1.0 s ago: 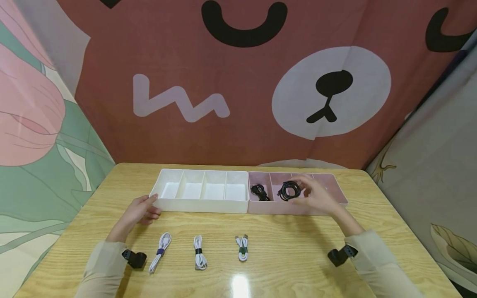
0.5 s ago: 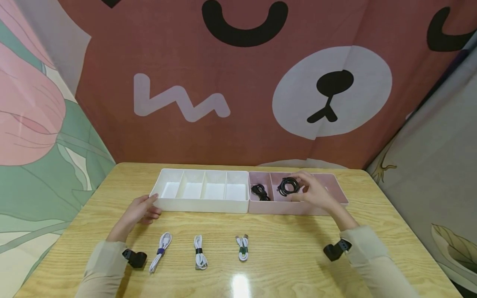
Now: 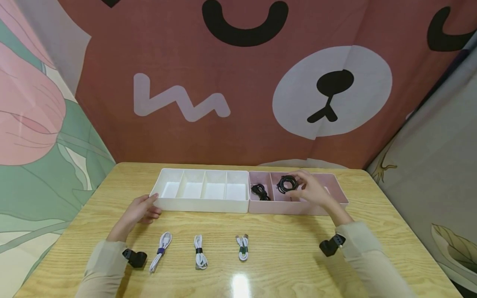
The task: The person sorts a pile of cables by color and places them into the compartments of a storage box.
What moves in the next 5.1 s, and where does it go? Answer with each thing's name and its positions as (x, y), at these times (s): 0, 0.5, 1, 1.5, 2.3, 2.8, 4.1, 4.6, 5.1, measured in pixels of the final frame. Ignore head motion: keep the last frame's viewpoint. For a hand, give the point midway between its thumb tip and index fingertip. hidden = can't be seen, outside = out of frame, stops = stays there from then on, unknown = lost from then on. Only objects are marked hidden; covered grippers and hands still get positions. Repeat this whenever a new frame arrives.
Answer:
coiled black cable: (287, 185) (286, 187) (278, 194) stops
right hand: (288, 185) (287, 187) (288, 185) (290, 185) (291, 188) (291, 190) (284, 200) (281, 203) (277, 206)

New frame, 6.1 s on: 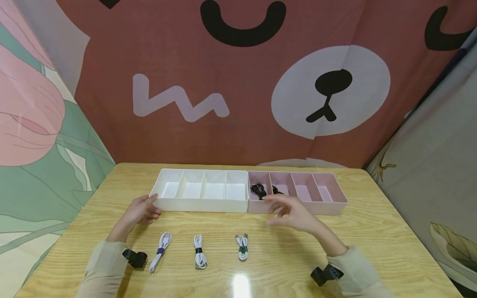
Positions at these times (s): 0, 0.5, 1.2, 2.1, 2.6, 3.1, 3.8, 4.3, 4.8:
right hand: (268, 211) (262, 216) (253, 224) (245, 241) (242, 248) (241, 249) (242, 247) (246, 246) (248, 248)

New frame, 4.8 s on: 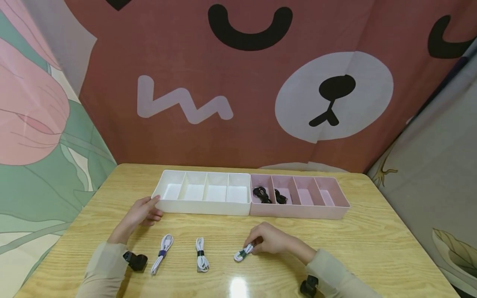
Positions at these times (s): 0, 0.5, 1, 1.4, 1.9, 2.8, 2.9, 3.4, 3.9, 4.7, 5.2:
white cable with green strap: (244, 252) (243, 248) (243, 246) (243, 244) (242, 239) (241, 231) (241, 228) (241, 220) (241, 212) (239, 200) (238, 193)
right hand: (250, 251) (250, 249) (250, 247) (251, 245) (251, 240) (249, 232) (248, 230) (249, 223) (248, 215) (247, 204) (246, 197)

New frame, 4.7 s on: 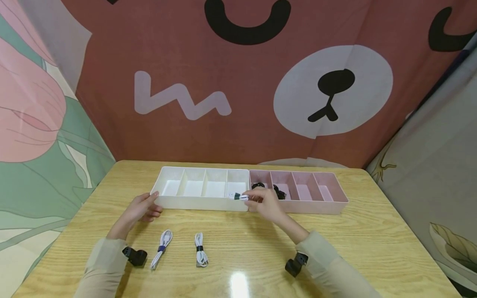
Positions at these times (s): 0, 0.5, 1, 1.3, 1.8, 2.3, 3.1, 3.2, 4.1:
white cable with green strap: (238, 196) (237, 189) (237, 183) (237, 178) (237, 176) (237, 191) stops
right hand: (245, 200) (244, 193) (243, 186) (243, 183) (244, 179) (247, 178) (245, 177) (245, 177) (240, 188)

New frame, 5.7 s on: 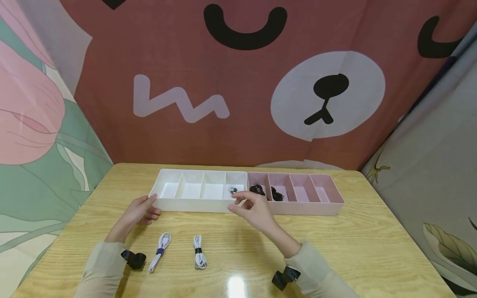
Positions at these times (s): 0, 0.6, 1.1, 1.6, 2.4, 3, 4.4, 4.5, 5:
right hand: (231, 203) (228, 211) (222, 217) (215, 223) (206, 238) (201, 245) (197, 253) stops

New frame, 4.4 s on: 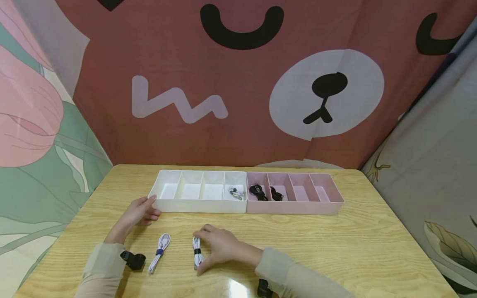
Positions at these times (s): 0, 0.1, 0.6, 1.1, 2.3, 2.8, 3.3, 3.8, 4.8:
white cable with black strap: (198, 252) (197, 253) (199, 252) (200, 249) (203, 244) (203, 242) (204, 240) (204, 231) (207, 218)
right hand: (196, 254) (195, 254) (196, 254) (198, 251) (200, 244) (201, 243) (201, 239) (202, 231) (205, 219)

